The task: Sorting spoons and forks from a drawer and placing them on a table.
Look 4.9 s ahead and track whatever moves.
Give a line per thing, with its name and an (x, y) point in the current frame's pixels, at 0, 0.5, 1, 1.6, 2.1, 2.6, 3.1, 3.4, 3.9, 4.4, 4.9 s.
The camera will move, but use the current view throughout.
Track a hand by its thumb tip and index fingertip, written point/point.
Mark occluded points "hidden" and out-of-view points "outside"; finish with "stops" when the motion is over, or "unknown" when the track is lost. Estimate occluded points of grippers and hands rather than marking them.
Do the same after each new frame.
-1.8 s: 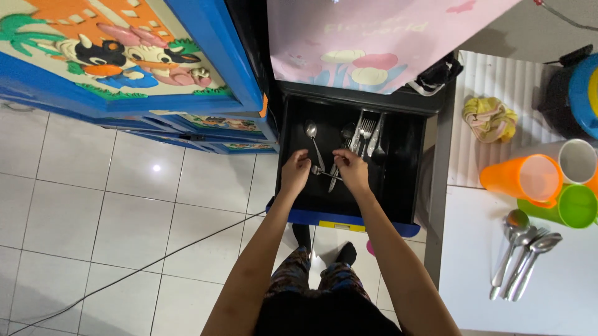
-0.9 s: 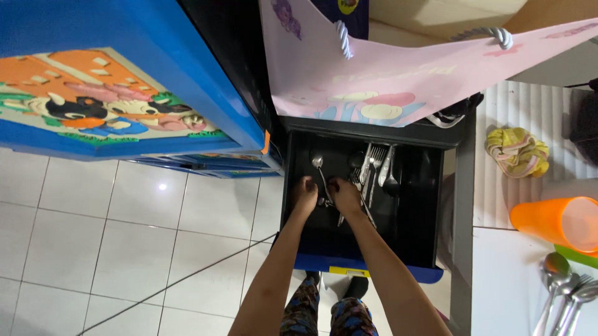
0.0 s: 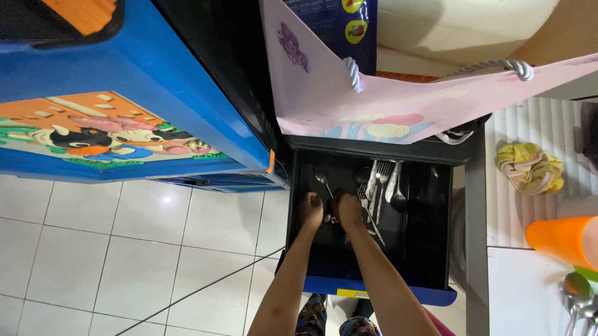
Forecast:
large metal spoon: (328, 189) (331, 188) (339, 198) (353, 206) (375, 221) (399, 244) (442, 281) (471, 301) outside outside outside
left hand: (317, 201)/(316, 196) (319, 200)/(317, 195) (327, 200)/(327, 194) (350, 213)/(352, 206) (369, 229)/(370, 224) (391, 249)/(391, 243) (422, 275)/(422, 268) (445, 286)/(444, 279) (504, 316)/(500, 308) outside outside
right hand: (339, 197)/(338, 204) (341, 203)/(337, 199) (345, 212)/(340, 206) (357, 221)/(353, 215) (372, 238)/(371, 231) (392, 257)/(391, 251) (426, 289)/(426, 284) (450, 307)/(449, 298) (505, 332)/(504, 322) outside outside

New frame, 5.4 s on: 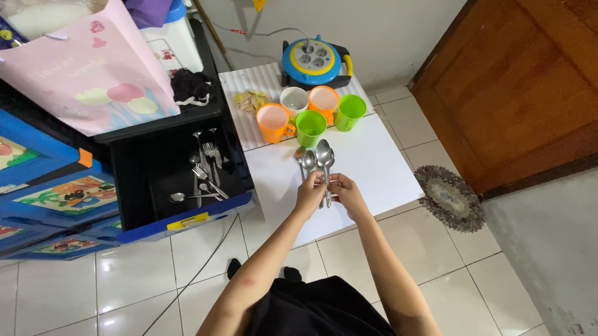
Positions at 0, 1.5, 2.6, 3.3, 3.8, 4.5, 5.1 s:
large metal spoon: (326, 174) (339, 169) (352, 172) stops
left hand: (325, 186)/(324, 177) (338, 188)/(338, 175) (297, 166)/(295, 150) (251, 165)/(248, 150) (216, 162)/(214, 148) (184, 168)/(182, 156) (183, 172)/(181, 162)
right hand: (328, 187)/(326, 180) (341, 182)/(342, 174) (314, 158)/(312, 146) (274, 153)/(271, 140) (239, 153)/(234, 141) (208, 155)/(204, 146) (208, 160)/(202, 154)

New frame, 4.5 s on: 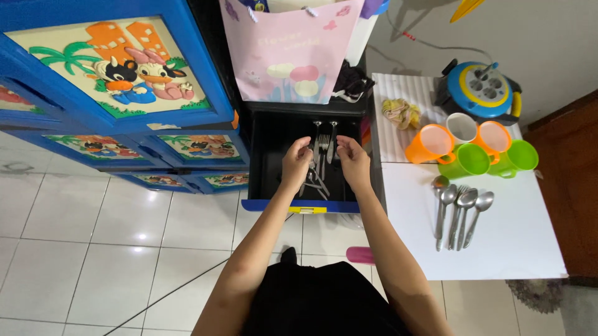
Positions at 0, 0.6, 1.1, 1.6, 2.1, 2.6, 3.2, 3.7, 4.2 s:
metal fork: (320, 181) (320, 181) (320, 181) (320, 181) (320, 181) (320, 181) (310, 171) (314, 171) (314, 164)
left hand: (311, 153)/(309, 139) (300, 154)/(299, 142) (296, 155)/(294, 146) (293, 161)/(292, 155) (294, 167)/(292, 164) (295, 171)/(292, 171) (296, 173)/(294, 173) (298, 172)/(295, 172) (302, 168)/(302, 167)
right hand: (340, 149)/(339, 138) (328, 151)/(325, 142) (320, 151)/(317, 146) (315, 161)/(315, 158) (314, 166)/(311, 164) (314, 172)/(314, 173) (315, 176)/(312, 174) (317, 177)/(316, 175) (315, 171)/(314, 171)

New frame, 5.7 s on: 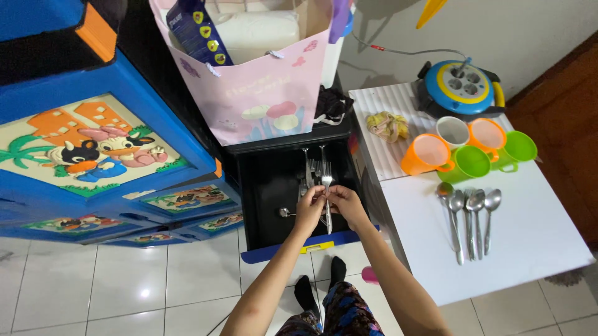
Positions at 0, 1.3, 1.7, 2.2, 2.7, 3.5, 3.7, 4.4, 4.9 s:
metal fork: (328, 198) (423, 216) (455, 223) (458, 222) (453, 221) (457, 220) (459, 231) stops
left hand: (325, 198)/(326, 189) (397, 210)/(398, 197) (419, 218)/(419, 204) (422, 222)/(422, 205) (422, 220)/(422, 208) (422, 218)/(422, 207) (419, 216)/(419, 202) (405, 204)/(404, 189) (385, 197)/(383, 182)
right hand: (324, 194)/(324, 195) (404, 208)/(399, 203) (425, 215)/(418, 208) (425, 215)/(421, 211) (423, 213)/(417, 208) (424, 208)/(420, 200) (428, 208)/(425, 198) (425, 198)/(422, 186) (405, 186)/(402, 174)

